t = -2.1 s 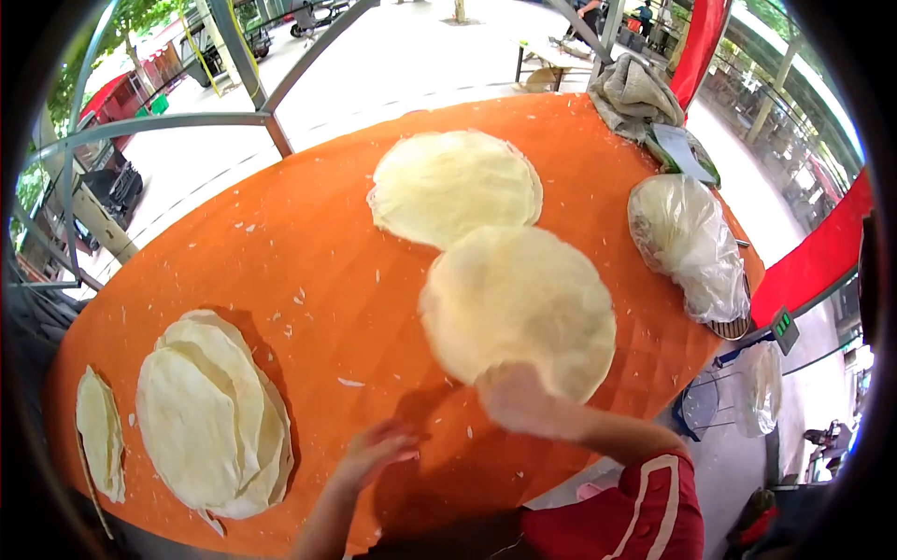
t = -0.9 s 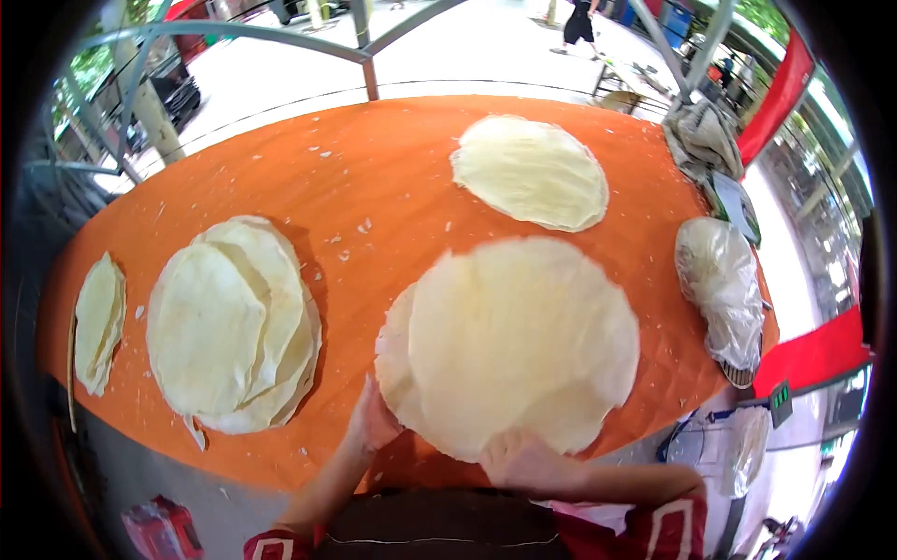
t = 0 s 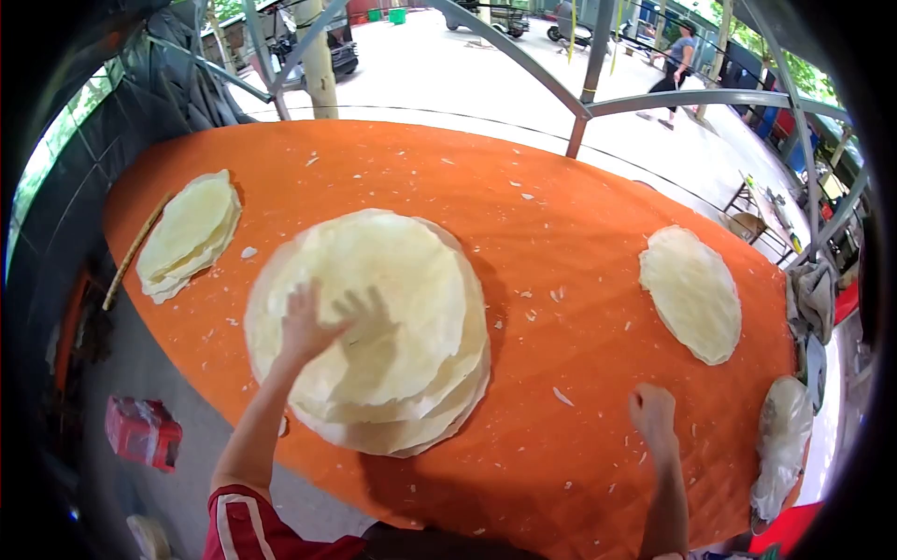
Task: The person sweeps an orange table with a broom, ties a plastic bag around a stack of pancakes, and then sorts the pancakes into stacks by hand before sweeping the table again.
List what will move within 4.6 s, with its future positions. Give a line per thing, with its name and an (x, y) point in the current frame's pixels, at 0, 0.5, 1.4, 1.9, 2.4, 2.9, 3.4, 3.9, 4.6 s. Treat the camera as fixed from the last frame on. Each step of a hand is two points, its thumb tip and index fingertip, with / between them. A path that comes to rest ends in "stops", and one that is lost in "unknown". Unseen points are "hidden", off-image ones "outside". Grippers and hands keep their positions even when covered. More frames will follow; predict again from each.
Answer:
thin round pancake: (691, 294) (695, 289) (608, 400) (682, 344) (612, 402) (343, 328) (347, 329) (342, 331) hidden
thin round pancake: hidden hidden (586, 445) (608, 436) hidden hidden hidden hidden hidden
large stack of pancakes: (381, 347) (381, 347) (381, 347) (381, 347) (381, 347) (381, 347) (360, 335) (354, 334) (392, 325)
left hand: (344, 326)/(306, 282) (447, 331)/(432, 282) (571, 426)/(570, 406) (569, 434)/(570, 420) (578, 425)/(580, 383) (254, 362)/(249, 357) (249, 361)/(263, 362) (249, 346)/(259, 331) (246, 310)/(266, 312)
right hand: (634, 397)/(640, 399) (688, 328)/(693, 313) (639, 426)/(629, 422) (664, 427)/(661, 424) (576, 511)/(606, 474) (355, 429)/(341, 403) (320, 495)/(328, 479) (297, 468)/(304, 449) (387, 373)/(379, 362)

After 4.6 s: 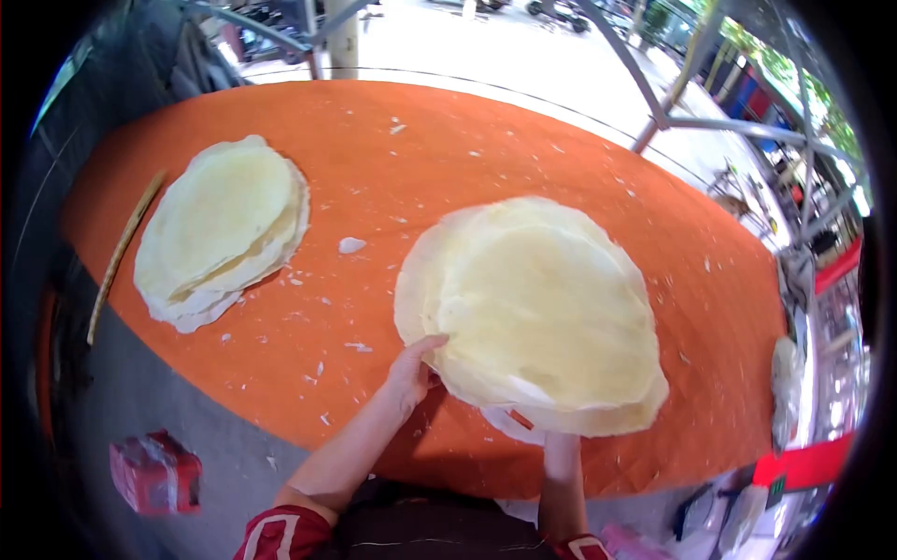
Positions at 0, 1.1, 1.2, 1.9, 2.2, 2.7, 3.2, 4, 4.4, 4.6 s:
large stack of pancakes: (533, 316) (254, 193) (212, 203) (196, 228) (180, 224) (187, 214) (210, 216) (171, 201) (154, 192) (175, 237)
left hand: (447, 335)/(452, 330) (124, 251)/(127, 230) (116, 259)/(115, 246) (139, 303)/(152, 286) (122, 285)/(137, 261) (114, 282)/(130, 276) (182, 209)/(191, 188) (105, 242)/(109, 178) (126, 263)/(133, 250) (137, 337)/(140, 332)
right hand: (582, 367)/(568, 358) (296, 114)/(288, 118) (280, 177)/(274, 182) (285, 315)/(283, 313) (209, 340)/(211, 334) unknown

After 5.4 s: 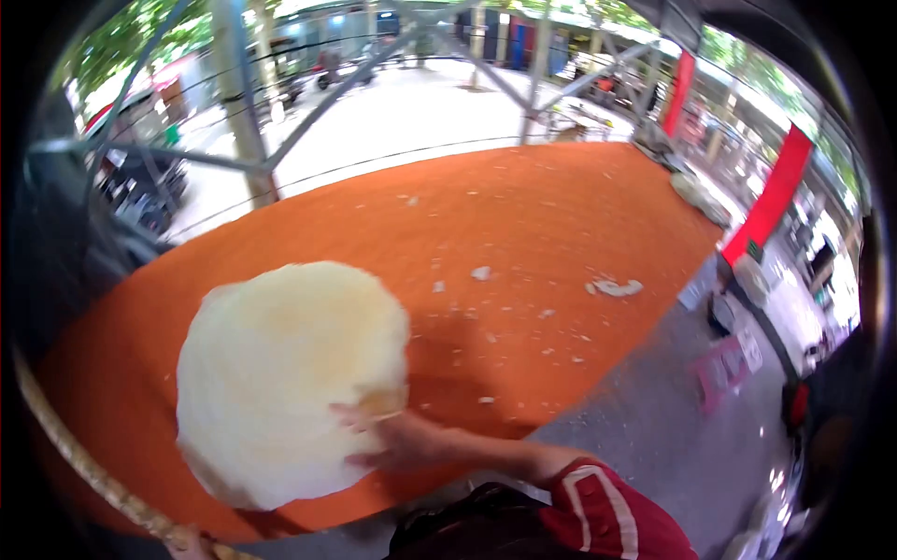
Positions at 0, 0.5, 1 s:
large stack of pancakes: (292, 384) (449, 357) (449, 357)
straw hand broom: (98, 479) (544, 354) (684, 368)
left hand: (192, 516)/(177, 512) (593, 428)/(582, 398) (624, 382)/(621, 369)
right hand: (360, 456)/(344, 402) (605, 370)/(605, 341) (700, 398)/(702, 389)

